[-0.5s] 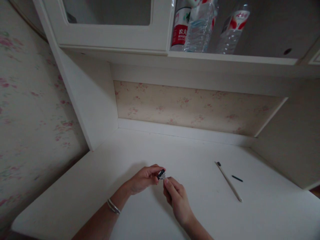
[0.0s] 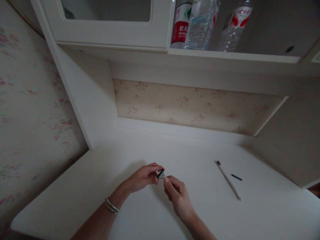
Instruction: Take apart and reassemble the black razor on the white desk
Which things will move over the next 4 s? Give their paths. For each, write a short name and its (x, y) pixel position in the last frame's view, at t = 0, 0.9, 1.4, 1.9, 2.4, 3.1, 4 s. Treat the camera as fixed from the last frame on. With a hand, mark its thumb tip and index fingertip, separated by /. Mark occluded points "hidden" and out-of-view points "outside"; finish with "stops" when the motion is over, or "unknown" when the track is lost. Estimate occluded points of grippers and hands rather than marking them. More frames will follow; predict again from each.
black razor cartridge head: (161, 174) (158, 176) (158, 176) (158, 173) (159, 167) (159, 168) (215, 162)
black and silver razor handle: (166, 179) (165, 183) (167, 189) (167, 182) (166, 177) (166, 179) (217, 169)
left hand: (161, 181)/(165, 172) (159, 184)/(162, 182) (159, 184)/(162, 185) (158, 178)/(162, 171) (158, 170)/(158, 168) (160, 171)/(161, 167) (160, 171)/(163, 172)
right hand: (165, 178)/(164, 190) (165, 177)/(162, 190) (164, 177)/(160, 189) (161, 183)/(160, 182) (163, 175)/(160, 178) (161, 176)/(158, 178) (214, 169)/(213, 171)

